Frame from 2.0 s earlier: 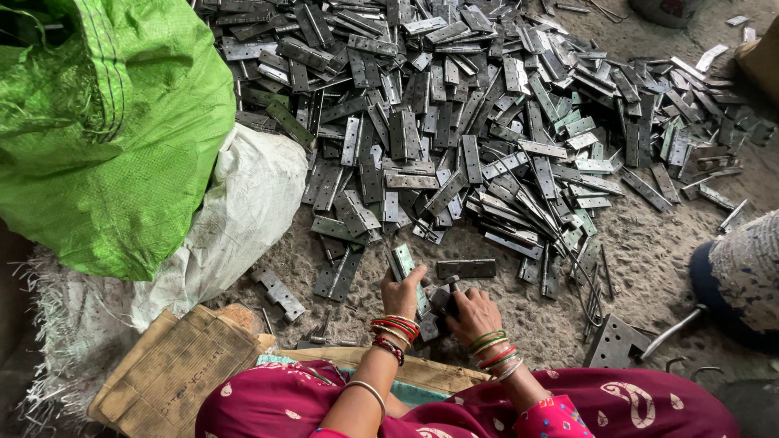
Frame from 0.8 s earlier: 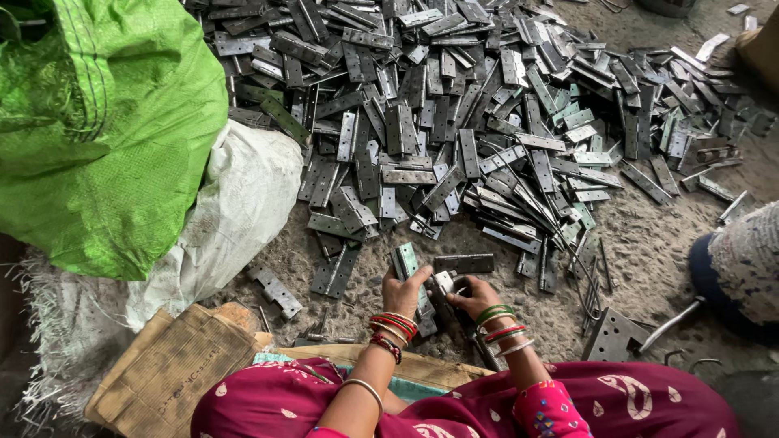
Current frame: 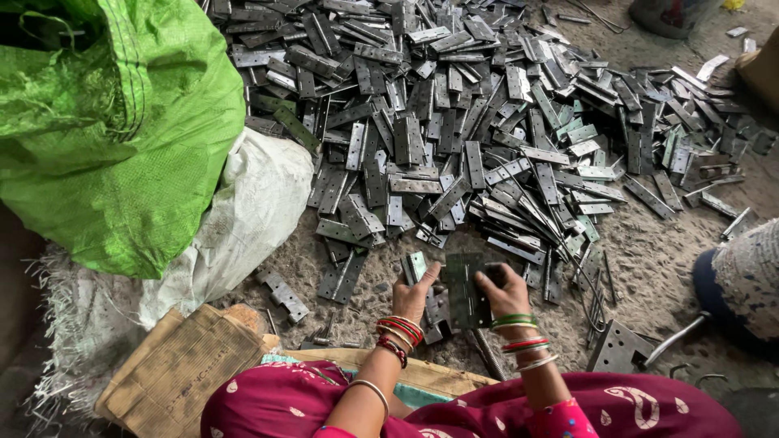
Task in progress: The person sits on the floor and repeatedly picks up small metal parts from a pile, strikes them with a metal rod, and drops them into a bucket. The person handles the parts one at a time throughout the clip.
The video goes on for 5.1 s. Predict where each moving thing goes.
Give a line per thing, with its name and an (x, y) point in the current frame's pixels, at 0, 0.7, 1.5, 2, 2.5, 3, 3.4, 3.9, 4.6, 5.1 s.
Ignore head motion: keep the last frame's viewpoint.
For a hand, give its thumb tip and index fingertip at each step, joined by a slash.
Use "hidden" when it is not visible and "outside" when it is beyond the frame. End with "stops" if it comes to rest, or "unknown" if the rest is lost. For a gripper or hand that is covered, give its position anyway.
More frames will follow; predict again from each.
steel hinge: (464, 271) (458, 272) (450, 297) (443, 285) (442, 282) (448, 272) hidden hidden hidden hidden
left hand: (436, 268)/(430, 280) (440, 282)/(438, 282) (430, 280)/(425, 280) (432, 276)/(426, 277) (431, 268)/(424, 271) (423, 269)/(398, 283) (421, 278)/(415, 282) (422, 277)/(414, 279) (423, 280)/(418, 283) (419, 269)/(429, 266)
right hand: (472, 279)/(473, 274) (467, 276)/(461, 262) (455, 313)/(464, 298) (450, 299)/(465, 301) (457, 295)/(457, 293) (464, 284)/(458, 283) (443, 295)/(443, 284) (485, 224)/(499, 201) (473, 268)/(481, 267) (475, 250)/(466, 245)

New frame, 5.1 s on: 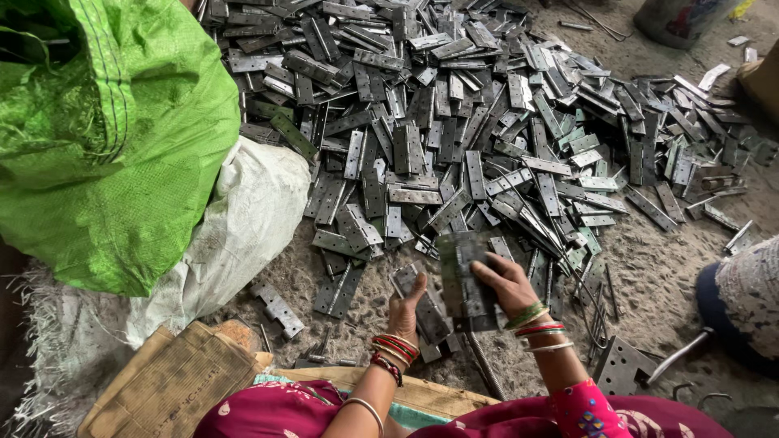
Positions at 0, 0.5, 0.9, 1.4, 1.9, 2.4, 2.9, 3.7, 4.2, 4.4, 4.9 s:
metal rod with bolt head: (482, 360) (469, 334) (469, 331) (478, 313) (462, 301) (489, 300) (494, 301) (455, 329) (480, 301) (488, 298) (465, 308)
stack of steel hinges: (421, 307) (429, 310) (446, 309) (439, 309) (443, 310) (442, 309) (442, 309) (446, 313) (441, 307) (442, 306) (441, 314)
left hand: (418, 286)/(429, 282) (445, 300)/(437, 289) (463, 323)/(442, 286) (461, 320)/(439, 286) (459, 322)/(442, 290) (460, 321)/(446, 290) (455, 321)/(444, 294) stops
right hand: (477, 268)/(468, 261) (470, 360)/(483, 346) (472, 354)/(479, 346) (479, 331)/(492, 328) (480, 340)/(481, 318) (492, 350)/(491, 328) (499, 352)/(497, 331) (469, 353)/(473, 340) (491, 333)/(491, 328) (505, 341)/(505, 327) (487, 348)/(485, 337)

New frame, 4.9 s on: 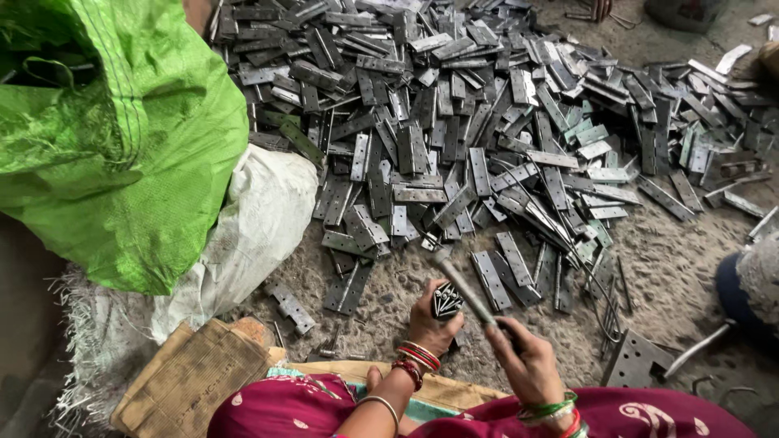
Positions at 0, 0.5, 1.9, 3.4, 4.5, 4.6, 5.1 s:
metal rod with bolt head: (469, 294) (480, 310) (497, 313) stops
stack of steel hinges: (447, 302) (445, 298) (623, 334) hidden hidden hidden hidden
stack of steel hinges: hidden hidden hidden (489, 267) (450, 292) stops
left hand: (460, 309)/(450, 285) (457, 309)/(449, 286) (423, 263)/(445, 277) (452, 280)/(448, 275) (445, 280)/(424, 274) (444, 279)/(433, 279) (445, 278)/(439, 273)
right hand: (491, 333)/(489, 323) (487, 329)/(500, 329) (657, 370)/(623, 369) (490, 294)/(507, 278) (463, 315)/(471, 307) (458, 310)/(467, 303) (474, 291)/(464, 298)

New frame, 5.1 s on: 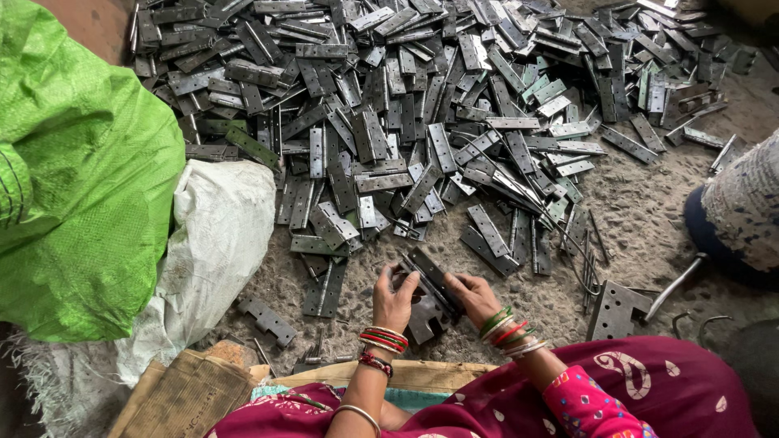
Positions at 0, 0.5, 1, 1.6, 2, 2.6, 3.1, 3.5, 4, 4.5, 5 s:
stack of steel hinges: (426, 285) (434, 281) (417, 308) (413, 305) (406, 298) (404, 298) (417, 288) (406, 300) (405, 300) (393, 297) (399, 294)
steel hinge: (488, 230) (488, 230) (484, 227) (484, 226) (475, 244) (473, 250) (429, 279) hidden hidden hidden hidden
steel hinge: (520, 235) (520, 235) (520, 235) (520, 235) (520, 235) (520, 235) (520, 235) (527, 227) (527, 230) (434, 285) (420, 282)
left hand: (415, 273)/(410, 268) (416, 270)/(414, 262) (416, 277)/(392, 288) (418, 278)/(412, 284) (408, 280)/(390, 289) (412, 286)/(411, 284) (410, 275)/(405, 293) (413, 286)/(404, 285) (415, 293)/(382, 298) (402, 284)/(396, 284) (407, 275)/(389, 291)
right hand: (448, 280)/(440, 288) (454, 269)/(444, 282) (487, 250)/(505, 243) (492, 238)/(494, 239) (460, 260)/(471, 262) (481, 258)/(487, 255) (447, 263)/(441, 262) (506, 241)/(527, 239) (508, 250)/(524, 246) (443, 301)/(451, 292) (435, 288)/(440, 291)

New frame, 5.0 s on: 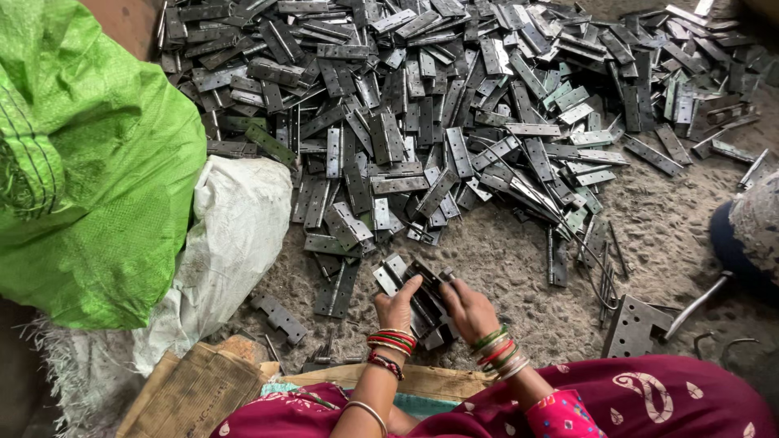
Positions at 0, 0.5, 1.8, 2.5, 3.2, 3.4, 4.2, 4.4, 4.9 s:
metal rod with bolt head: (486, 316) (486, 316) (486, 316) (470, 304) (455, 293) (462, 301) (469, 291) (470, 265) (443, 306)
stack of steel hinges: (409, 296) (410, 297) (412, 304) (408, 297) (411, 298) (419, 281) (437, 294) stops
steel hinge: (431, 285) (440, 269) hidden hidden hidden hidden hidden hidden hidden
steel hinge: (557, 258) (557, 258) (526, 237) (440, 285) hidden hidden hidden hidden hidden
left hand: (418, 277)/(399, 293) (407, 271)/(394, 287) (418, 285)/(411, 284) (415, 277)/(408, 296) (425, 285)/(420, 292) (441, 292)/(425, 275) (455, 299)/(442, 284) (454, 298)/(440, 281) (448, 304)/(437, 282)
right hand: (445, 291)/(450, 294) (454, 280)/(449, 276) (524, 254)/(526, 251) (452, 291)/(455, 293) (445, 294)/(441, 288) (463, 286)/(468, 281) (475, 306)/(490, 300) (485, 292)/(491, 289) (468, 326)/(466, 314)

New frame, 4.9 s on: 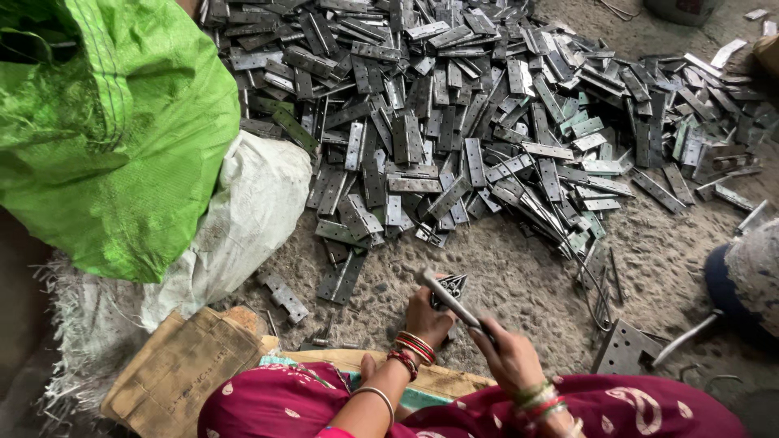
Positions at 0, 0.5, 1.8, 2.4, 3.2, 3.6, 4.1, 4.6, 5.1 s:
metal rod with bolt head: (456, 307) (488, 291) (464, 300) (486, 295) (484, 323) stops
stack of steel hinges: (448, 293) (453, 300) (460, 305) (454, 299) (458, 320) (526, 330) outside hidden hidden
left hand: (459, 307)/(452, 284) (466, 306)/(455, 286) (473, 320)/(461, 294) (469, 312)/(455, 292) (458, 300)/(459, 297) (433, 273)/(455, 292) (439, 288)/(437, 296) (455, 314)/(447, 302) (402, 293)/(380, 276)
right hand: (479, 328)/(478, 317) (506, 334)/(506, 320) (489, 339)/(492, 332) (496, 321)/(504, 325) (465, 340)/(464, 337) (549, 345)/(531, 336) outside (537, 311)/(526, 312) (458, 356)/(470, 349)

